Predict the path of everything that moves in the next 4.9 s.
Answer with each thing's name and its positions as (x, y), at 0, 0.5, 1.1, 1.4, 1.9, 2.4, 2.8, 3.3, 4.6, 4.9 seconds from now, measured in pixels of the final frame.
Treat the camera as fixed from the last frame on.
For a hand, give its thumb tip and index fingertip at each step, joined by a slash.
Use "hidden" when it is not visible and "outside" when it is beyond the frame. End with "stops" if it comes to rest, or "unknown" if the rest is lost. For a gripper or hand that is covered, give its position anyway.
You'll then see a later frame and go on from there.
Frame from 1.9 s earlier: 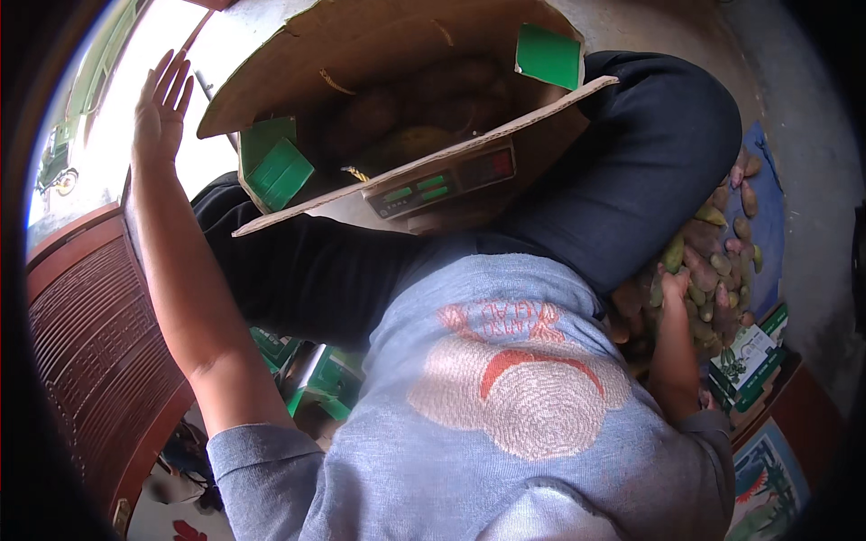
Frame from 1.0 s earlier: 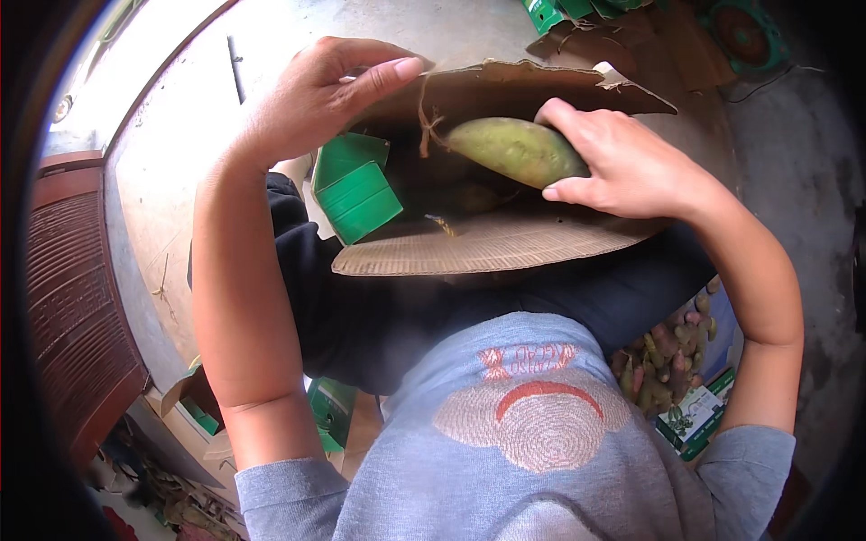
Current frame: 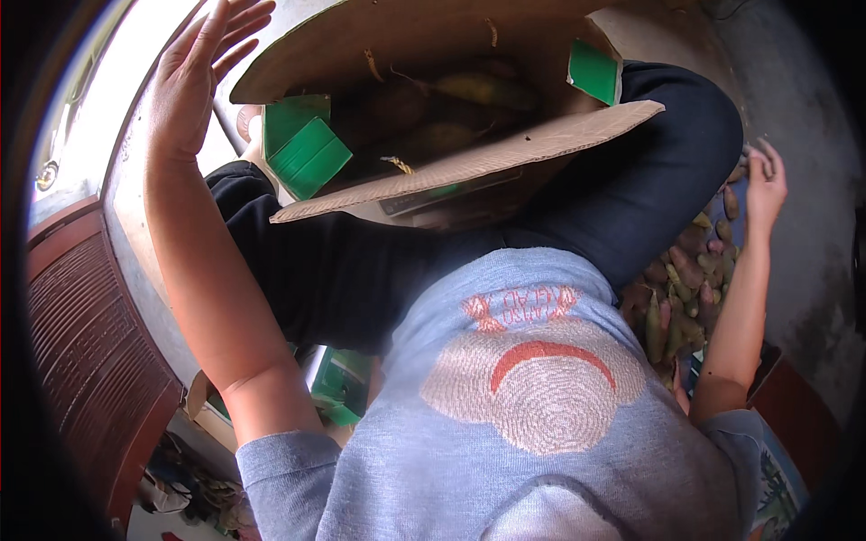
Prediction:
long green radish: hidden hidden (659, 332) (659, 332) (649, 308) (645, 318) (704, 252) hidden (496, 128) (496, 128)
left hand: (216, 8)/outside (199, 23)/(226, 11) (185, 51)/(198, 33) (194, 85)/(194, 59) (167, 85)/(178, 75) (213, 19)/(229, 7) (179, 32)/(194, 18) outside (221, 27)/(236, 17) (227, 30)/(240, 22)
right hand: (752, 152)/(755, 140) (591, 267)/(595, 251) (602, 292)/(608, 283) (636, 301)/(647, 294) (644, 327)/(662, 313) (637, 336)/(659, 324) (706, 244)/(718, 249) unknown

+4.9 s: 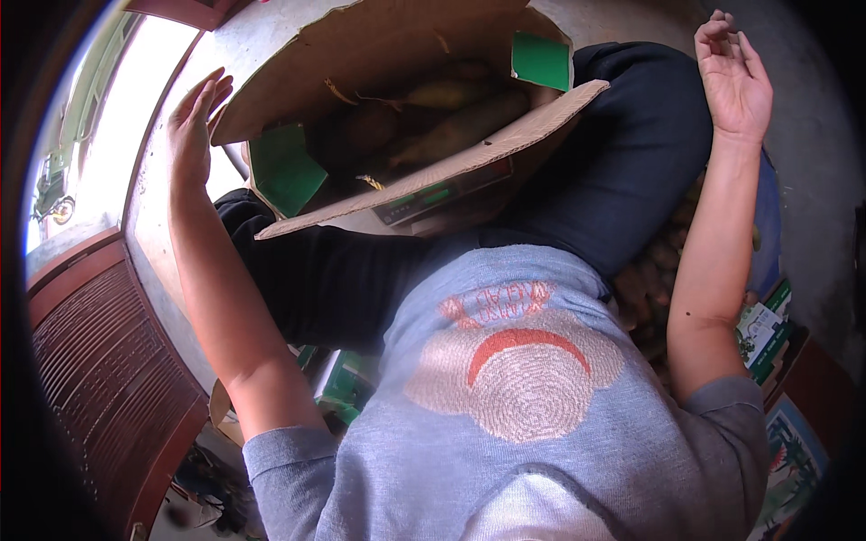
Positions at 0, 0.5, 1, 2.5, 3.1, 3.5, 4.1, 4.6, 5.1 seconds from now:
green and white cardboard box: (413, 119) (413, 119) (413, 119) (165, 246) (226, 348) (186, 360) stops
left hand: (209, 82)/(221, 71) (183, 90)/(198, 77) outside (129, 271)/(127, 273) (185, 384)/(186, 380) (130, 309)/(118, 289) (190, 81)/(190, 40) (241, 39)/(246, 4) (210, 73)/(213, 43)
right hand: (745, 44)/(729, 19) (721, 34)/(708, 9) (610, 89)/(604, 46) (186, 192)/(187, 194) (183, 309)/(181, 315) (233, 81)/(229, 79) outside outside unknown

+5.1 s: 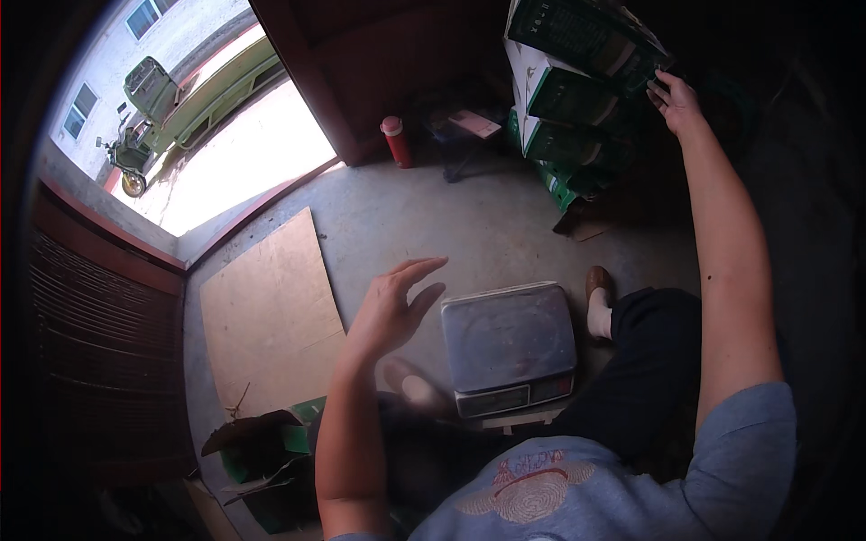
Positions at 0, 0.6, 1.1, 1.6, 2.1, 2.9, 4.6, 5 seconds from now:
green and white cardboard box: (589, 38) (568, 37) (578, 61) (595, 81) (482, 212) (497, 318) (489, 334) (507, 338)
left hand: (442, 286)/(445, 259) (445, 279)/(450, 252) (438, 280)/(441, 257) (371, 241)/(367, 222) (307, 247)/(312, 234) (370, 300)/(368, 313) (417, 315)/(400, 303) (352, 282)/(356, 263)
right hand: (655, 68)/(660, 69) (629, 52)/(643, 64) (628, 52)/(637, 56) (674, 65)/(676, 44) (610, 232)/(586, 220) (613, 330)/(606, 326) (691, 436)/(694, 426) (642, 481)/(663, 465)

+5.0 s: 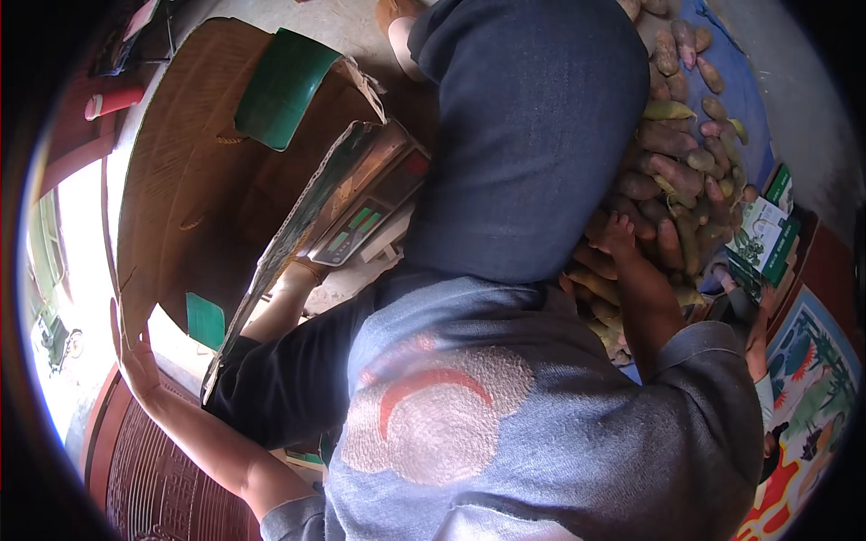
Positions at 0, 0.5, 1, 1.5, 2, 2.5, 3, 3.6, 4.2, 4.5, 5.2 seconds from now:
green and white cardboard box: (244, 203) (244, 203) (244, 203) (294, 191) (289, 198) (279, 220) (255, 213) stops
plump brownish radish: hidden hidden (694, 39) (207, 271) hidden hidden hidden hidden hidden hidden hidden
left hand: (126, 323)/(120, 296) (101, 257)/(101, 235) (117, 356)/(99, 277) (145, 313)/(136, 284) (148, 306)/(150, 288) (144, 303)/(142, 281) (126, 341)/(111, 286) (97, 324)/(98, 303) (120, 326)/(119, 310) (109, 319)/(108, 300) (126, 325)/(120, 271)
right hand: (595, 242)/(617, 214) (597, 232)/(617, 209) (690, 74)/(715, 49) (216, 314)/(198, 215) (283, 236)/(262, 209) (256, 247)/(241, 234) unknown

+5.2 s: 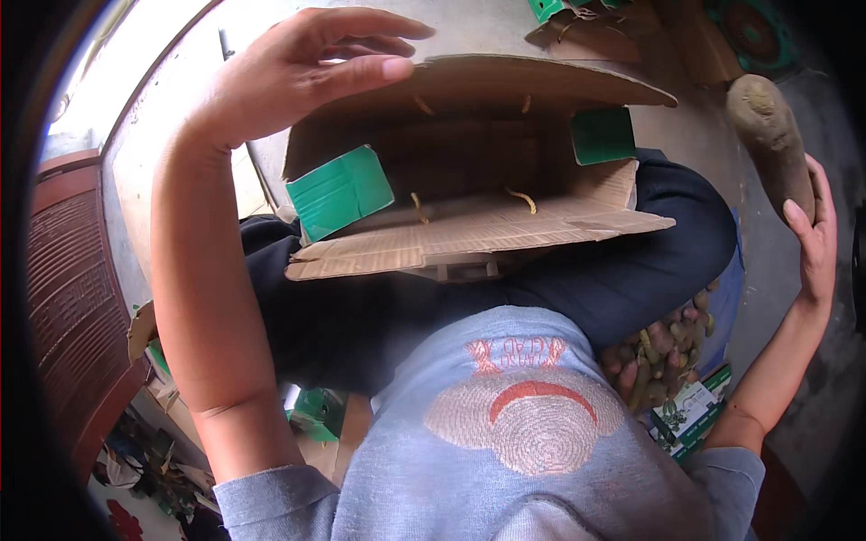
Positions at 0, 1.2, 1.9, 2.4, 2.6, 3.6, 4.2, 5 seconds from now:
dirt-covered brown radish: hidden hidden hidden hidden hidden (584, 338) (757, 253) (456, 163)
left hand: (399, 78)/(419, 42) (384, 96)/(399, 61) (230, 30)/(240, 22) (184, 106)/(194, 96) (206, 111)/(209, 105) (184, 121)/(189, 108) (301, 5)/outside (352, 77)/(371, 62)
right hand: (791, 199)/(792, 149) (809, 174)/(812, 143) (604, 325)/(606, 319) (602, 345)/(618, 338) (603, 350)/(624, 342) (578, 346)/(603, 328) (764, 250)/(775, 245) (481, 196)/(458, 127)

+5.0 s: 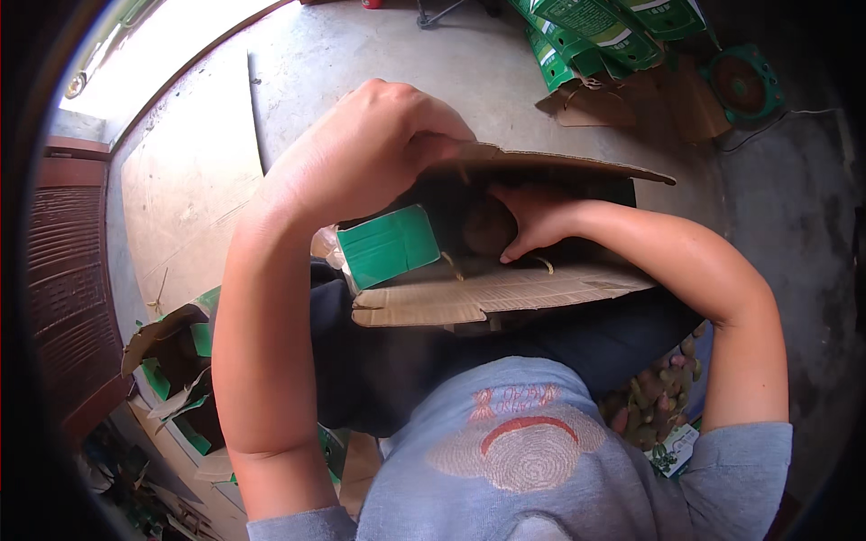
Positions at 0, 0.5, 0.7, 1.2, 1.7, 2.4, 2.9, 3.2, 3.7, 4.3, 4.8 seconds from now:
green and white cardboard box: (494, 237) (496, 242) (492, 241) (505, 232) (499, 235) (498, 234) (500, 234) (497, 234) (484, 222) (470, 207) (470, 207)
dirt-covered brown radish: (490, 227) (506, 236) hidden hidden hidden hidden hidden hidden hidden hidden hidden
left hand: (441, 146)/(456, 133) (447, 143)/(458, 130) (448, 145)/(458, 130) (451, 138)/(453, 127) (446, 136)/(448, 125) (447, 136)/(452, 128) (452, 135)/(452, 127) (445, 139)/(447, 127) (382, 108)/(381, 92) (327, 41)/(342, 37) (225, 77)/(236, 68)
right hand: (512, 259)/(493, 194) (521, 244)/(496, 218) (615, 188)/(576, 209) (696, 230)/(681, 239) (690, 266)/(685, 260) (682, 309)/(680, 259) (679, 302)/(680, 256) (681, 302)/(683, 260) (788, 350)/(800, 323) (721, 331)/(710, 331) (642, 300)/(655, 287)

